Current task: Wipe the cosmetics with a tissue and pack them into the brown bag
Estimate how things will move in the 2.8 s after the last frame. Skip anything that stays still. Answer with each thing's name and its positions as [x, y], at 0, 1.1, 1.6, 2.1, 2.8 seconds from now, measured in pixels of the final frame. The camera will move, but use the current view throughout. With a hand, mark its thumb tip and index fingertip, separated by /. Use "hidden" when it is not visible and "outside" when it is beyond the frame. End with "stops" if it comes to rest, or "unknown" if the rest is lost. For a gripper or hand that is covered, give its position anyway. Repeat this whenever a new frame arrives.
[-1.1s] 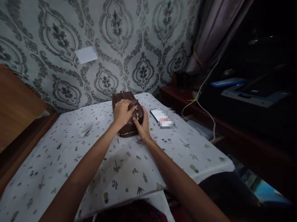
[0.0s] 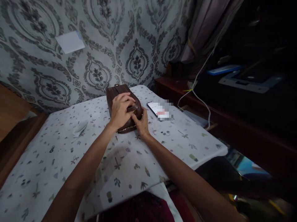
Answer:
left hand: [134, 107]/[135, 108] [119, 108]/[120, 108] [118, 109]/[119, 109] [113, 108]/[118, 108] [113, 104]/[118, 105]
right hand: [131, 113]/[138, 106] [126, 118]/[138, 103] [127, 118]/[138, 103] unknown

